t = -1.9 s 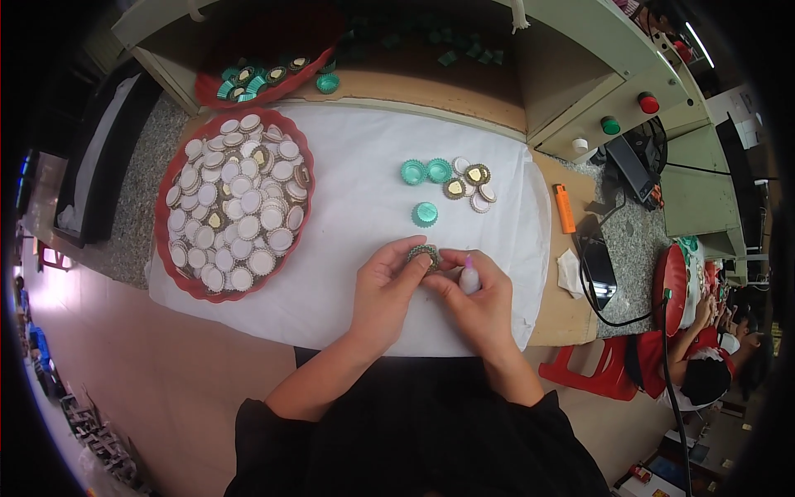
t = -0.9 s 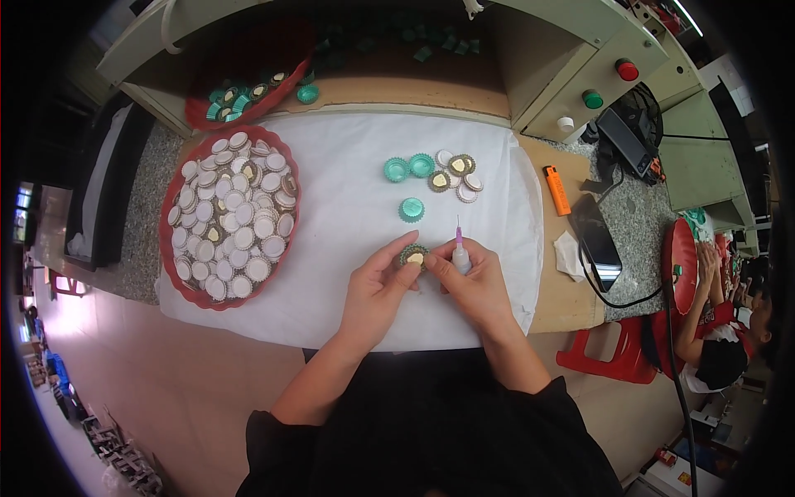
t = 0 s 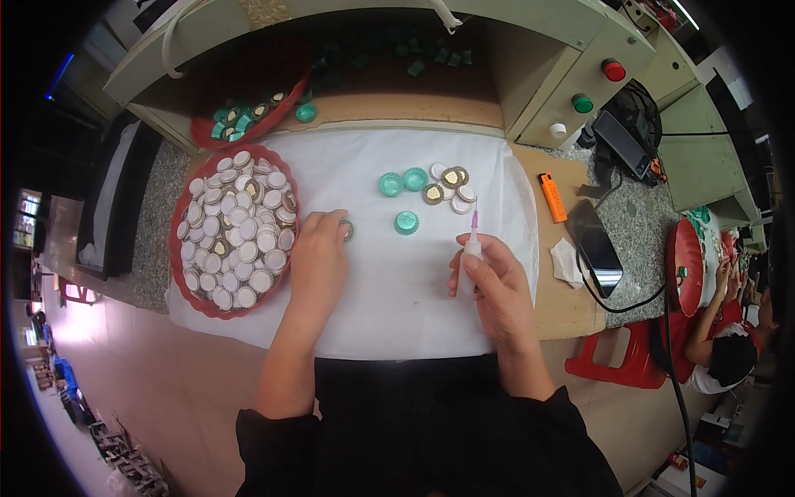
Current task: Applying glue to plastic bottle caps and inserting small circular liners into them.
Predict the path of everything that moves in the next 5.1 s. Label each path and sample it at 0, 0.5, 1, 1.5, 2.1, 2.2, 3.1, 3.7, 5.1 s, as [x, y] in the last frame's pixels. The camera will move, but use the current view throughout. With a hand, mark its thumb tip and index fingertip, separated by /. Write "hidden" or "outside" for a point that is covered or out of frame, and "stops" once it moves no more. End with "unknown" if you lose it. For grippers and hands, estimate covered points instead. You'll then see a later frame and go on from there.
small glue bottle with purple nozzle: [471, 258] [489, 264] [455, 272] [461, 262] [497, 254] [495, 253] [474, 282] [468, 280] [463, 283]
green cap with gold liner fitted: [344, 230] [365, 241] [414, 276] [378, 248] [339, 218] stops
green plastic cap: [406, 222] [406, 222] [406, 222] [406, 222] [415, 259] stops
left hand: [344, 229]/[342, 216] [371, 246]/[360, 223] [414, 274]/[419, 258] [353, 223]/[346, 201] [394, 262]/[413, 242] [395, 264]/[412, 243] [388, 259]/[413, 246] stops
right hand: [469, 263]/[464, 244] [463, 274]/[462, 255] [426, 280]/[423, 265] [460, 265]/[458, 247] [503, 254]/[502, 237] [500, 256]/[500, 240] [459, 294]/[478, 269] [450, 292]/[472, 266] [441, 295]/[466, 269]

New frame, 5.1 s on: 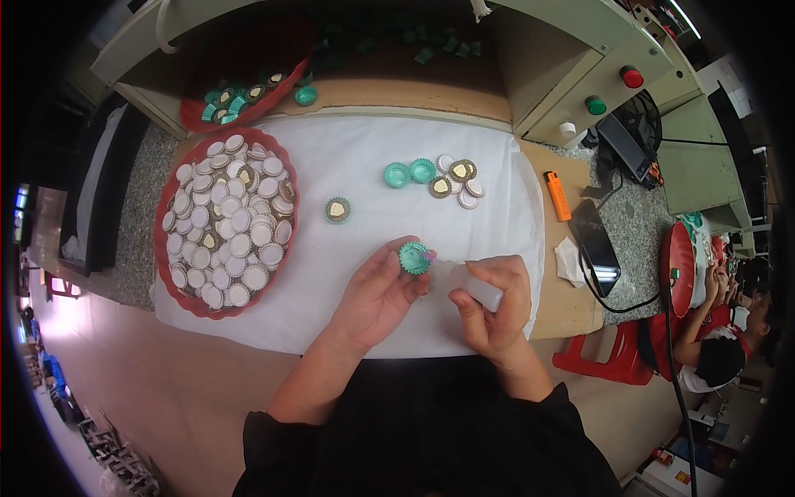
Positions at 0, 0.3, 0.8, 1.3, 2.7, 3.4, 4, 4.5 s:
small glue bottle with purple nozzle: [473, 283] [476, 282] [484, 286] [488, 287] [489, 268] [523, 246] [471, 187] [457, 190]
green plastic cap: [414, 257] [415, 258] [418, 260] [421, 265] [420, 268] [422, 269] stops
left hand: [391, 255]/[416, 243] [394, 253]/[414, 241] [398, 258]/[419, 241] [400, 256]/[425, 243] [398, 255]/[426, 246] [406, 264]/[427, 250] [410, 270]/[433, 255] [413, 270]/[433, 253]
right hand: [449, 295]/[477, 268] [453, 294]/[480, 271] [462, 296]/[487, 273] [469, 296]/[489, 272] [473, 275]/[483, 258] [545, 251]/[524, 226] [459, 200]/[459, 177] [453, 201]/[453, 181]

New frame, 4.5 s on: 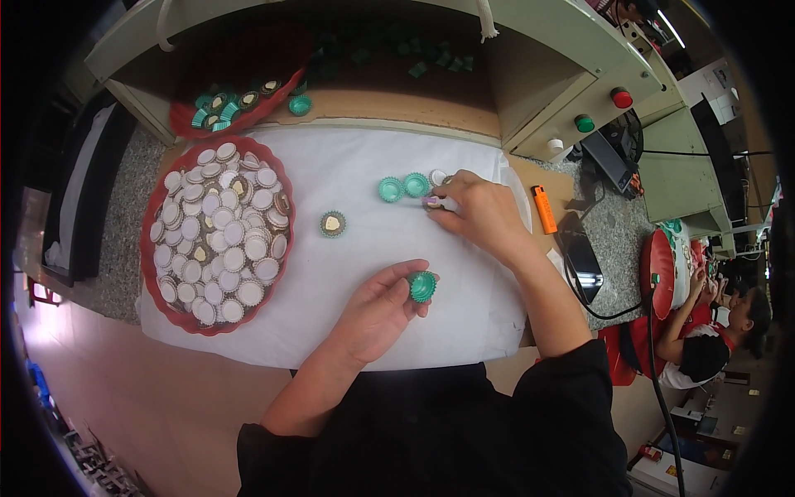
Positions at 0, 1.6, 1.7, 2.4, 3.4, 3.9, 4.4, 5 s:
small glue bottle with purple nozzle: [448, 204] [471, 313] [471, 313] [455, 313] [440, 313] [445, 307] [455, 294] [454, 291]
round gold and white liner: [431, 203] [442, 288] [443, 288] [429, 287] [422, 284] [413, 282] stops
right hand: [445, 215]/[445, 195] [436, 304]/[456, 280] [436, 303]/[457, 280] [426, 303]/[444, 282] [424, 313]/[440, 282] [419, 306]/[437, 283] [432, 292]/[431, 274] [427, 291]/[426, 281]

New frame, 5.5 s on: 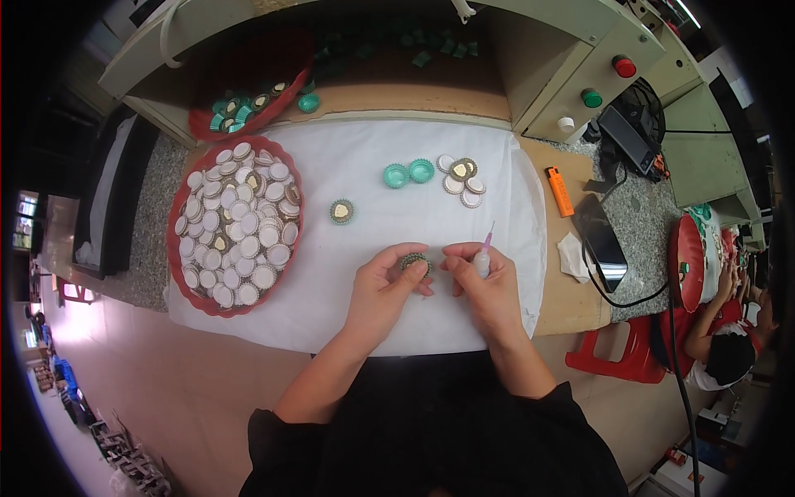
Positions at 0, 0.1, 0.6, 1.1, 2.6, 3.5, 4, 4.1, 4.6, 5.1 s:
small glue bottle with purple nozzle: [481, 262] [482, 263] [479, 264] [492, 259] [481, 275] [466, 280] [459, 282] [457, 283] [467, 278] [488, 275]
green plastic cap: [414, 265] [411, 268] [369, 242] [329, 217] stops
green plastic cap: [395, 175] [395, 175] [395, 175] [413, 242] [409, 258] [409, 258] [409, 257] [410, 257] [410, 255] [415, 260]
round gold and white liner: [414, 265] [411, 268] [371, 240] [333, 213] stops
left hand: [423, 266]/[425, 250] [422, 272]/[421, 254] [360, 233]/[346, 212] [429, 255]/[419, 228] [386, 253]/[414, 243] [386, 253]/[415, 244] [386, 252]/[413, 242] [386, 252]/[413, 242] [391, 252]/[411, 238] [394, 251]/[422, 243]
right hand: [453, 263]/[448, 253] [454, 263]/[450, 256] [478, 264]/[477, 249] [499, 260]/[498, 240] [471, 285]/[487, 263] [452, 290]/[473, 267] [439, 294]/[466, 272] [437, 295]/[465, 274] [452, 288]/[475, 267] [470, 284]/[490, 263]

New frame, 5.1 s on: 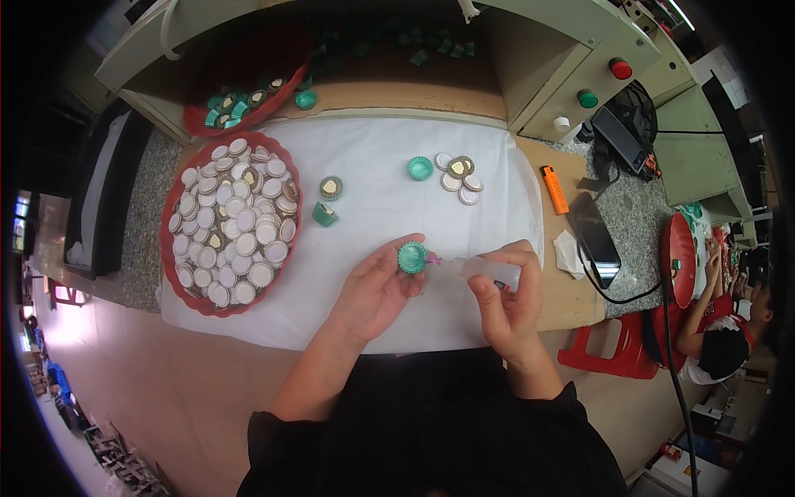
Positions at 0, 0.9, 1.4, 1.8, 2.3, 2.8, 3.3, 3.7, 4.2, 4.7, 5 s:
small glue bottle with purple nozzle: [487, 271] [477, 257] [485, 241] [502, 248] [492, 277] [473, 277] [503, 268] [520, 231] [501, 182] [514, 249] [504, 254]
round gold and white liner: [472, 183] [472, 183] [472, 183] [472, 183] [472, 183] [472, 183] [472, 183] [472, 183] [475, 175] [477, 253] [479, 253]
left hand: [391, 248]/[419, 240] [392, 248]/[420, 238] [403, 258]/[424, 245] [392, 253]/[412, 238] [391, 258]/[412, 241] [397, 260]/[411, 240] [398, 260]/[408, 240] [409, 270]/[414, 249] unknown
right hand: [469, 280]/[489, 259] [467, 262]/[476, 246] [469, 251]/[481, 234] [485, 256]/[497, 239] [475, 283]/[497, 264] [451, 285]/[480, 266] [486, 277]/[506, 251] [510, 240]/[522, 217] [485, 186]/[486, 175] [506, 258]/[509, 253] [500, 260]/[482, 246]

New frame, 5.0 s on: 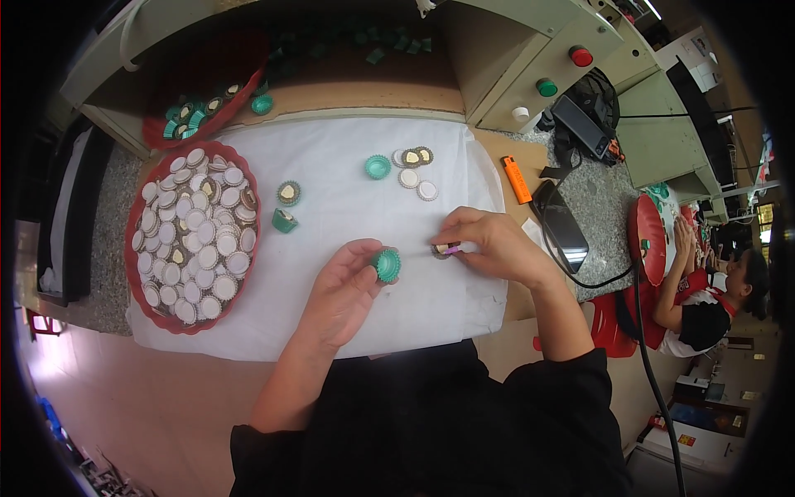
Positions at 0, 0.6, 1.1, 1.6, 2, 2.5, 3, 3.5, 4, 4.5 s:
small glue bottle with purple nozzle: [468, 247] [462, 245] [461, 249] [476, 248] [420, 287] [416, 287] [415, 285] [400, 288] [397, 286] [417, 268]
green plastic cap: [386, 265] [387, 265] [394, 269] [383, 262] [381, 261] [383, 260] [385, 259] [379, 260] [372, 262] [368, 260]
round gold and white liner: [442, 248] [442, 251] [440, 252] [441, 244] [388, 268] [387, 267] [389, 264] [381, 263] [373, 264] [369, 262]
left hand: [374, 271]/[379, 245] [375, 272]/[382, 248] [392, 286]/[393, 253] [368, 270]/[379, 245] [364, 268]/[377, 244] [371, 272]/[382, 245] [373, 271]/[383, 244] [386, 269]/[384, 244] [381, 266]/[383, 246] [373, 259]/[377, 245]
right hand: [465, 253]/[445, 240] [457, 264]/[447, 240] [457, 266]/[445, 240] [447, 266]/[443, 238] [388, 288]/[401, 253] [390, 284]/[402, 253] [394, 283]/[404, 252] [388, 290]/[397, 251] [386, 287]/[392, 256] [386, 274]/[385, 256]

